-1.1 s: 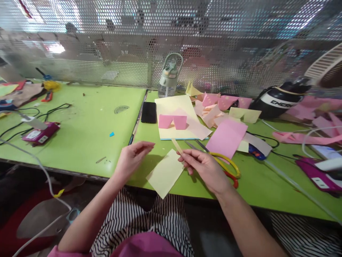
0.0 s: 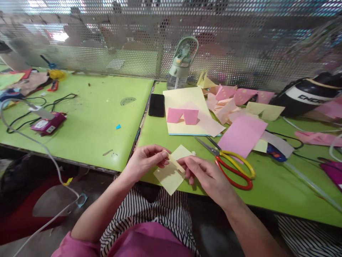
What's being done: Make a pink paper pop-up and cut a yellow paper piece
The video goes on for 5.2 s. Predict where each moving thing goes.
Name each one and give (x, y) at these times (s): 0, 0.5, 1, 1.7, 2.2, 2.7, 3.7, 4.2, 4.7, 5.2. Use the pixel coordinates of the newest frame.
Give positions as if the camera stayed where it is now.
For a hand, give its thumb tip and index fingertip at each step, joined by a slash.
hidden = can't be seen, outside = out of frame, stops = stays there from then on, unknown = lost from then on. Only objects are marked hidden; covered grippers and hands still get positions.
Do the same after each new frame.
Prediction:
red and yellow handled scissors: (226, 160) (226, 160) (226, 160) (226, 160) (226, 160) (226, 160) (222, 160) (233, 198) (217, 203) (213, 205)
narrow yellow paper strip: (176, 163) (178, 160) (177, 162) (177, 186) (183, 172) (186, 174) (181, 159) (186, 155) (179, 158) (179, 163)
left hand: (170, 152)/(169, 154) (170, 152)/(168, 153) (169, 156)/(165, 159) (182, 180)/(182, 184) (187, 174)/(186, 183) (190, 176)/(187, 183) (183, 158)/(182, 166) (187, 154)/(188, 163) (181, 157)/(182, 166) (183, 161)/(179, 170)
right hand: (182, 160)/(176, 167) (184, 163)/(183, 167) (185, 165)/(185, 167) (185, 177)/(187, 184) (196, 171)/(188, 163) (189, 170)/(191, 176) (227, 168)/(223, 156) (224, 195)/(226, 199) (212, 199)/(207, 211) (205, 228)/(208, 209)

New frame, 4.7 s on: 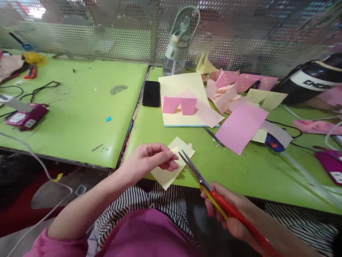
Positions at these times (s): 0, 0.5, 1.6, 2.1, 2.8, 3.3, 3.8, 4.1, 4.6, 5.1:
red and yellow handled scissors: (213, 195) (208, 198) (207, 197) (196, 186) (191, 178) (190, 179) (185, 177) (186, 177) (188, 177) (189, 177)
narrow yellow paper strip: (174, 151) (174, 157) (176, 160) (162, 152) (161, 152) (146, 148) (153, 148) stops
left hand: (176, 151)/(177, 160) (178, 155)/(174, 164) (181, 158)/(179, 166) (167, 149)/(165, 160) (159, 151)/(158, 159) (148, 147)/(149, 155) (155, 147)/(157, 153) (157, 149)/(158, 155) (161, 149)/(159, 157) (161, 148)/(161, 156)
right hand: (208, 192)/(202, 202) (199, 220)/(203, 202) (205, 221)/(200, 195) (188, 207)/(189, 185) (184, 198)/(189, 182) (193, 206)/(188, 179) (172, 202)/(183, 169) (174, 201)/(186, 167) (177, 202)/(188, 169) (177, 203)/(190, 169)

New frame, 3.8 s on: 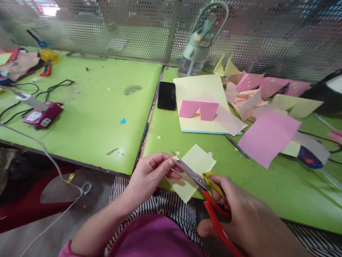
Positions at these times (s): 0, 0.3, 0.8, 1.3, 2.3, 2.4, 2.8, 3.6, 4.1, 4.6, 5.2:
red and yellow handled scissors: (209, 193) (211, 194) (213, 194) (214, 193) (217, 193) (217, 192) (234, 180) (216, 178) (213, 178) (234, 178) (221, 170)
narrow yellow paper strip: (175, 158) (177, 158) (178, 159) (178, 159) (179, 160) (181, 162) (184, 194) (198, 186) (179, 170) (183, 169) (192, 185)
left hand: (178, 158)/(179, 165) (180, 161)/(182, 168) (186, 162)/(183, 170) (187, 161)/(184, 169) (187, 161)/(185, 168) (187, 161)/(185, 168) (199, 173)/(194, 153) (198, 191)/(193, 176) (181, 166)/(176, 170) (186, 164)/(180, 167) (198, 172)/(201, 187)
right hand: (193, 219)/(205, 182) (197, 220)/(207, 180) (200, 221)/(210, 183) (201, 222)/(211, 182) (202, 216)/(213, 183) (201, 215)/(212, 185) (213, 188)/(218, 174) (194, 189)/(203, 172) (195, 191)/(200, 169) (213, 180)/(219, 168) (196, 179)/(207, 163)

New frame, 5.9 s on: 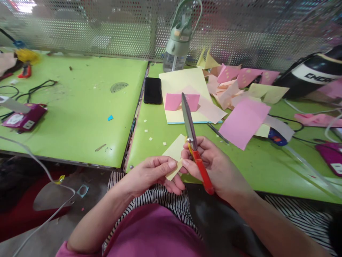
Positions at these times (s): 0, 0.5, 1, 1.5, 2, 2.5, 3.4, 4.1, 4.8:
red and yellow handled scissors: (195, 152) (195, 152) (203, 162) (199, 167) (199, 168) (198, 168) (199, 168) (200, 169) (197, 166)
narrow yellow paper strip: (175, 170) (176, 168) (163, 146) (165, 147) (165, 148) (166, 149) (166, 148) stops
left hand: (178, 160)/(184, 175) (180, 162)/(181, 174) (164, 146)/(168, 152) (168, 147)/(167, 153) (167, 149)/(168, 155) (167, 149)/(168, 155) (168, 149)/(169, 155) (167, 146)/(168, 153) (166, 146)/(169, 152)
right hand: (177, 166)/(186, 149) (177, 165)/(186, 148) (188, 176)/(192, 156) (192, 182)/(192, 163) (187, 181)/(192, 165) (189, 182)/(192, 168) (188, 181)/(192, 167) (193, 182)/(198, 171) (184, 173)/(192, 159)

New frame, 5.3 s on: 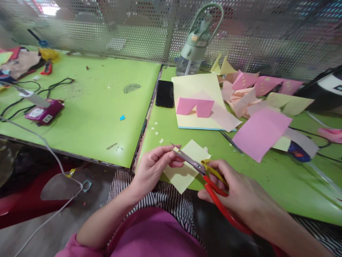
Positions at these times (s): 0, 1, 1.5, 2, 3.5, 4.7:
red and yellow handled scissors: (209, 176) (209, 176) (210, 176) (218, 178) hidden (213, 184)
narrow yellow paper strip: (176, 150) (176, 152) (176, 152) (180, 159) (182, 165) (176, 159)
left hand: (177, 150)/(180, 148) (177, 153)/(180, 152) (178, 153)/(181, 151) (185, 158)/(184, 147) (185, 164)/(178, 169) (178, 159)/(173, 163)
right hand: (195, 185)/(203, 169) (198, 186)/(206, 172) (199, 185)/(207, 173) (205, 187)/(214, 176) unknown

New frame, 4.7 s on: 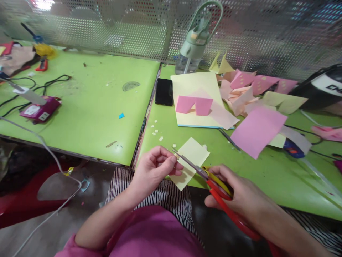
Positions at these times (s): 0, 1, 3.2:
red and yellow handled scissors: (212, 181) (210, 177) (220, 179)
narrow yellow paper strip: (176, 156) (179, 162) (188, 174)
left hand: (179, 156)/(174, 160) (181, 162)/(176, 168) (191, 170)/(186, 174)
right hand: (200, 194)/(206, 178) (203, 192)/(210, 180) (206, 187)/(211, 176)

